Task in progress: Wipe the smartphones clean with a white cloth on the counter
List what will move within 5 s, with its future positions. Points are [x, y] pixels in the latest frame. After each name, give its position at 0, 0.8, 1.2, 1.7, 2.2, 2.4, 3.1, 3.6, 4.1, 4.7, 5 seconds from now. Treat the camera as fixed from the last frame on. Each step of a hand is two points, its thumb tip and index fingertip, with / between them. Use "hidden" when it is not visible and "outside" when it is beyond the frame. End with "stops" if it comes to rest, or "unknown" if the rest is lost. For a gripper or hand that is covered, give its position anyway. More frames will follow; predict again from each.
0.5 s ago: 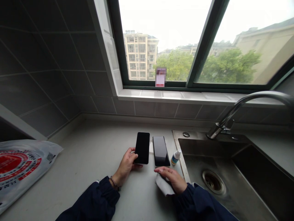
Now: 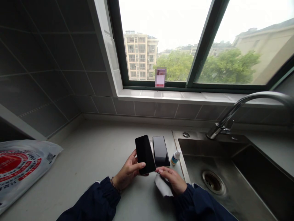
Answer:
smartphone with light-colored edges: [145, 155] [144, 163] [146, 167] [146, 167] [146, 167] [147, 170] [146, 167] [149, 171] [152, 173] [152, 182] [152, 184]
white cloth: [163, 185] [161, 170] [161, 170] [162, 167] [164, 162] [164, 165] [162, 159] [163, 162] [158, 170] [156, 179] [156, 178]
left hand: [146, 163]/[145, 149] [139, 156]/[152, 158] [139, 157]/[155, 163] [140, 158]/[154, 164] [141, 161]/[154, 170] [143, 163]/[154, 172] [142, 162]/[153, 166] [143, 160]/[157, 167] [150, 170]/[154, 175] [152, 174]/[158, 181] [156, 185]/[160, 183]
right hand: [159, 170]/[155, 171] [164, 166]/[164, 159] [163, 167]/[165, 157] [165, 170]/[167, 154] [167, 170]/[168, 154] [167, 171]/[167, 155] [169, 172]/[169, 156] [160, 189]/[152, 173] [156, 202]/[149, 199] [165, 185]/[159, 187] [164, 185]/[162, 191]

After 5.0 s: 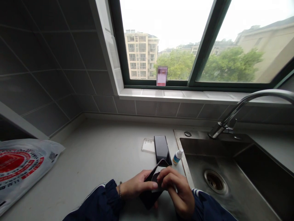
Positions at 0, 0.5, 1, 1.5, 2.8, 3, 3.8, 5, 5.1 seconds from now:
smartphone with light-colored edges: [154, 184] [155, 181] [154, 178] [153, 177] [152, 178] stops
white cloth: [158, 177] [158, 179] [156, 174] [155, 173] [159, 168] [159, 167] [153, 170] stops
left hand: [158, 185]/[162, 182] [158, 179]/[162, 179] [155, 171]/[158, 173] [154, 169]/[158, 172] [153, 169]/[160, 171] [152, 170]/[157, 172] [148, 159]/[160, 161] [146, 158]/[162, 165] [145, 157]/[163, 164]
right hand: [167, 184]/[164, 191] [166, 187]/[166, 195] [164, 182]/[155, 175] [164, 175]/[155, 164] [165, 183]/[159, 180] [160, 185]/[152, 178] [155, 185]/[151, 166] [158, 182]/[150, 170] [157, 184]/[149, 175]

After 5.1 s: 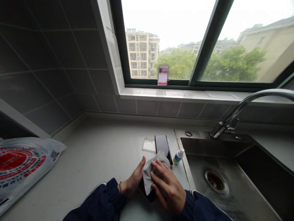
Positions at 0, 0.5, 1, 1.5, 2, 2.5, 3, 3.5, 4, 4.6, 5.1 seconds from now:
white cloth: [153, 171] [151, 183] [153, 179] [153, 180] [149, 184] [151, 183] [150, 182] [152, 179] [152, 178] [154, 176] [154, 175]
left hand: [146, 157]/[164, 164] [147, 159]/[161, 162] [146, 159]/[158, 160] [154, 167]/[159, 164] [148, 158]/[163, 167] [146, 157]/[162, 161] [146, 156]/[164, 162] [145, 156]/[163, 163] [145, 157]/[163, 166] [145, 156]/[163, 162] [152, 166]/[160, 165]
right hand: [158, 184]/[150, 175] [156, 187]/[152, 171] [153, 186]/[153, 163] [157, 184]/[155, 164] [155, 190]/[147, 176] [153, 190]/[150, 168] [154, 187]/[152, 166] [152, 193]/[149, 170] [151, 195]/[148, 171] [154, 188]/[150, 168] [154, 186]/[153, 164]

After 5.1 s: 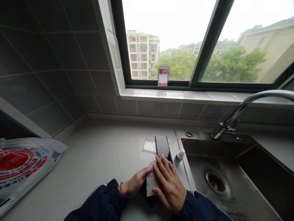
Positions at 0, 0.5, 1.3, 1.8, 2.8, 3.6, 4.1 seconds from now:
smartphone with light-colored edges: [154, 180] [154, 179] [154, 176] stops
white cloth: [155, 176] [154, 174] [153, 178] [153, 176] [150, 181] [147, 184] [146, 185]
left hand: [153, 167]/[160, 166] [152, 164]/[159, 164] [151, 163]/[159, 164] [150, 161]/[158, 162] [144, 156]/[162, 162] [141, 154]/[160, 158] [141, 155]/[160, 159]
right hand: [155, 187]/[154, 165] [156, 188]/[151, 169] [156, 198]/[152, 188] [161, 182]/[155, 179] [150, 202]/[149, 171] [148, 213]/[144, 179] [149, 204]/[146, 174]

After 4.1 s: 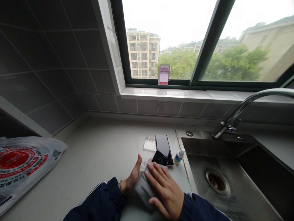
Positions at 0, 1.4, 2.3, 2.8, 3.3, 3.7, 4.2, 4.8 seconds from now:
right hand: [149, 202]/[146, 173] [148, 198]/[148, 170] [143, 216]/[141, 181] [146, 209]/[142, 180] [147, 208]/[142, 180] [147, 205]/[142, 180] [148, 204]/[143, 179] [154, 194]/[148, 174]

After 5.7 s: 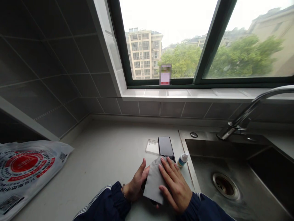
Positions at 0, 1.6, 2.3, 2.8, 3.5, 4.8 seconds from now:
white cloth: [156, 180] [151, 191] [149, 187] [147, 191] [149, 189] [151, 186]
right hand: [163, 185]/[160, 165] [154, 203]/[152, 177] [154, 196]/[151, 174] [150, 210]/[147, 181] [152, 199]/[151, 173] [158, 190]/[155, 170]

